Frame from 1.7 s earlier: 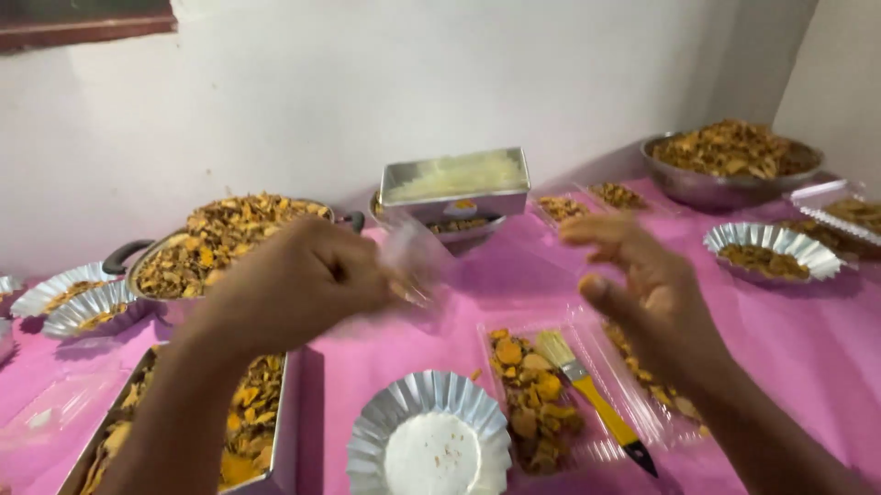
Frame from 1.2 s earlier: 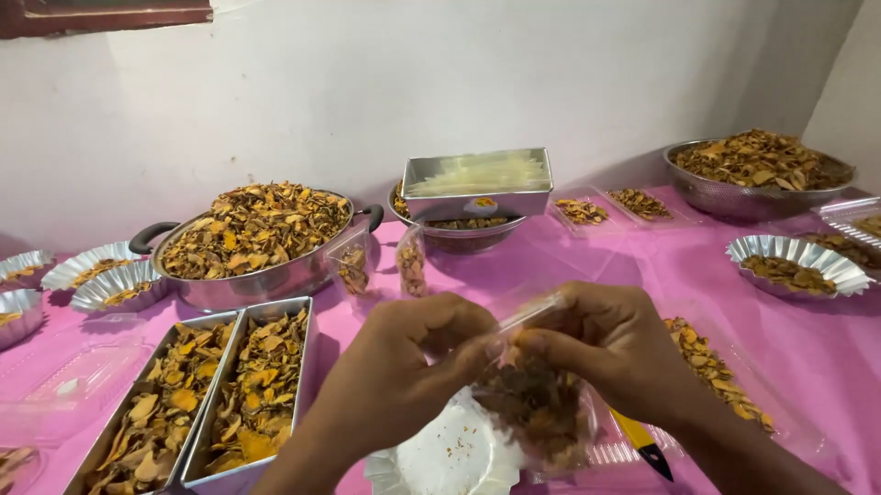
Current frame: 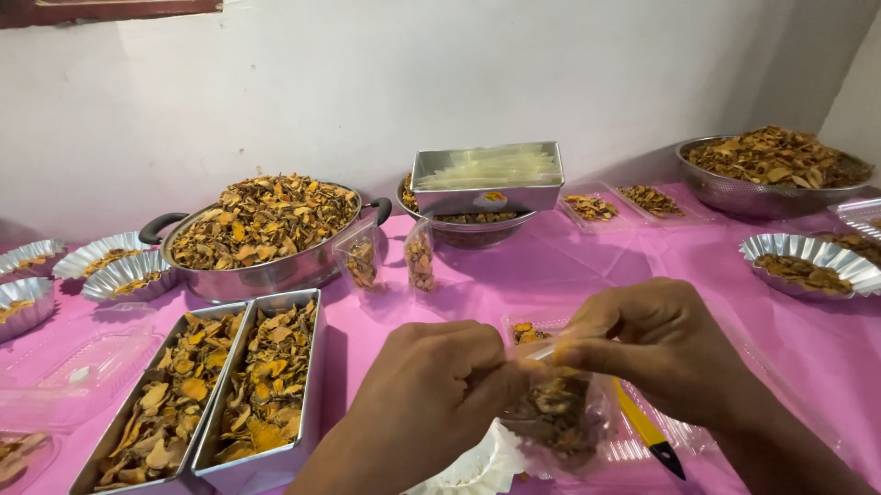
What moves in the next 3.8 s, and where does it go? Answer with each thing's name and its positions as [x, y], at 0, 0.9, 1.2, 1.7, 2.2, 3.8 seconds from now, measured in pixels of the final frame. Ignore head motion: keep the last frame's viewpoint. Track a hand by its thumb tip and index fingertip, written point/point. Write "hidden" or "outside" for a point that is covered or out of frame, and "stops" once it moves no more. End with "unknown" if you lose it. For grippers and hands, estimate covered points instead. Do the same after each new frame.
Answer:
small clear zip bag of dried slices: [557, 406] [592, 234] [583, 243] [587, 352] [376, 188] [405, 261]
left hand: [524, 364]/[468, 394] [487, 332]/[479, 328] [481, 335]/[475, 337] [535, 313]/[496, 335] [312, 150]/[292, 215] [401, 251]/[383, 244]
right hand: [561, 356]/[569, 361] [639, 209]/[638, 200] [631, 220]/[627, 215] [615, 277]/[601, 282] [688, 195]/[663, 205] [567, 294]/[556, 273]

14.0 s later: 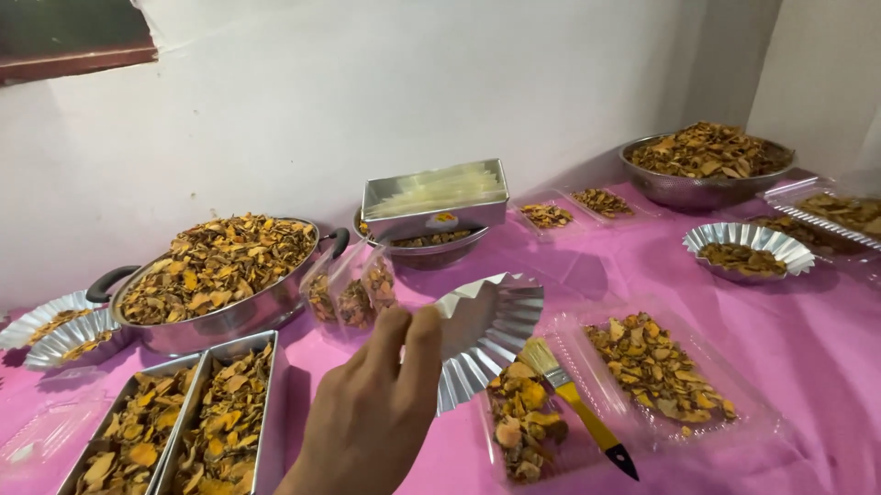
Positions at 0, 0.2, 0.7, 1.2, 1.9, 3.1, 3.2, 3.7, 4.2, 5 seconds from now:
fluted silver tart tin: [475, 341] [478, 351] [476, 292] [505, 313] stops
yellow-handled paintbrush: [577, 404] [577, 404] [577, 404] [577, 404] [503, 420] [435, 427] [433, 426] [445, 419] [448, 421] [460, 432]
open clear clamshell container of dried slices: [592, 389] [594, 394] [568, 428] [551, 426] [524, 438] stops
left hand: [421, 343]/[431, 315] [416, 349]/[423, 318] [420, 285]/[423, 257] [464, 320]/[462, 289] [508, 476]/[507, 441] [444, 423]/[446, 425] [432, 427]/[439, 426] [452, 419]/[463, 417] [453, 426]/[469, 421] [462, 440]/[471, 435]

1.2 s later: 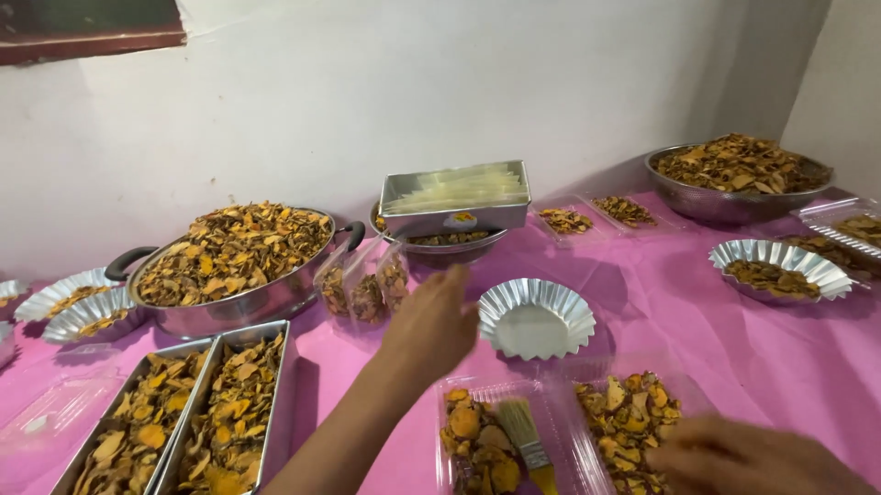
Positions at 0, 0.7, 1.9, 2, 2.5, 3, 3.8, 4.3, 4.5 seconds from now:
yellow-handled paintbrush: [542, 476] [516, 430] [447, 433] [445, 431] [458, 426] [462, 429] [471, 440] [476, 431] [469, 419]
open clear clamshell container of dried slices: [567, 440] [544, 454] stops
left hand: [477, 323]/[477, 292] [519, 488]/[520, 452] [458, 430]/[460, 432] [444, 433]/[453, 432] [467, 427]/[477, 425] [469, 435]/[484, 429] [475, 449]/[484, 444] [470, 446]/[481, 447] [472, 438]/[488, 437]
right hand: [656, 454]/[656, 478] [527, 391]/[531, 392] [476, 425]/[498, 415] [479, 419]/[485, 419] [535, 372]/[540, 370] [551, 375]/[522, 367] [551, 373]/[530, 354] stops

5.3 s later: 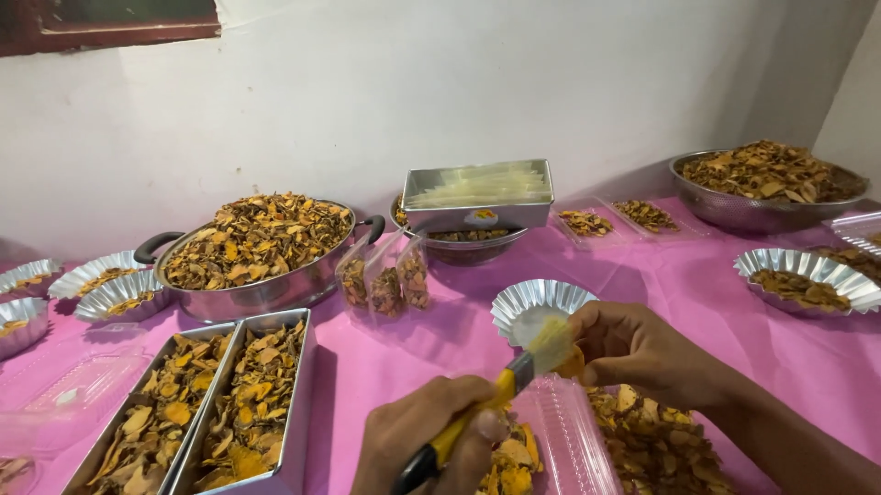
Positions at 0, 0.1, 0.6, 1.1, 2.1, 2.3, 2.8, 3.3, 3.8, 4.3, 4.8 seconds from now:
yellow-handled paintbrush: [486, 403] [501, 428] [507, 415] [499, 416] [484, 406] [489, 424] [483, 425] [487, 426] [459, 403] [459, 403] [468, 407]
orange dried turmeric slice: [570, 362] [566, 359] [574, 352] [573, 358] [576, 351] [571, 354] [568, 362] [563, 354] [551, 343] [540, 332] [540, 332]
left hand: [494, 422]/[512, 413] [497, 431]/[513, 437] [503, 429]/[515, 427] [501, 423]/[516, 419] [488, 417]/[499, 412] [488, 426]/[505, 428] [482, 426]/[500, 433] [493, 426]/[501, 428] [464, 403]/[472, 400] [464, 408]/[467, 400] [462, 416]/[478, 402]
right hand: [576, 380]/[565, 351] [577, 377]/[564, 348] [583, 371]/[562, 344] [572, 387]/[545, 329] [586, 372]/[556, 333] [584, 371]/[553, 336] [587, 370]/[548, 350] [574, 364]/[550, 320] [541, 355]/[531, 355] [521, 469]/[510, 466] [538, 483]/[526, 458]

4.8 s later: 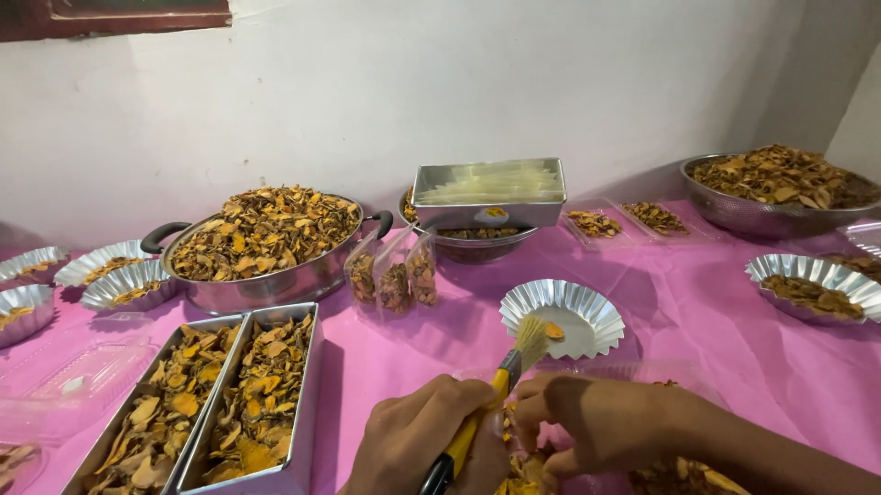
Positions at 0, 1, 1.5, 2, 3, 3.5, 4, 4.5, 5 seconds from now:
yellow-handled paintbrush: [486, 403] [502, 422] [497, 430] [504, 436] [509, 427] [508, 411] [516, 419] [507, 429] [504, 436]
brownish dried turmeric slice: hidden [584, 380] [581, 363] [580, 361] [587, 367] [589, 357] [603, 358] [586, 360] [580, 368]
left hand: [479, 412]/[497, 398] [493, 422]/[509, 425] [503, 428]/[516, 439] [508, 430]/[516, 441] [507, 428]/[508, 438] [513, 423]/[520, 423] [515, 424]/[524, 425] [509, 430]/[521, 442] [502, 438]/[517, 445]
right hand: [549, 481]/[537, 456] [598, 394]/[556, 369] [594, 378]/[561, 339] [595, 376]/[565, 345] [597, 380]/[570, 353] [578, 385]/[557, 342] [605, 383]/[588, 344] [604, 377]/[572, 343] [596, 381]/[569, 354]

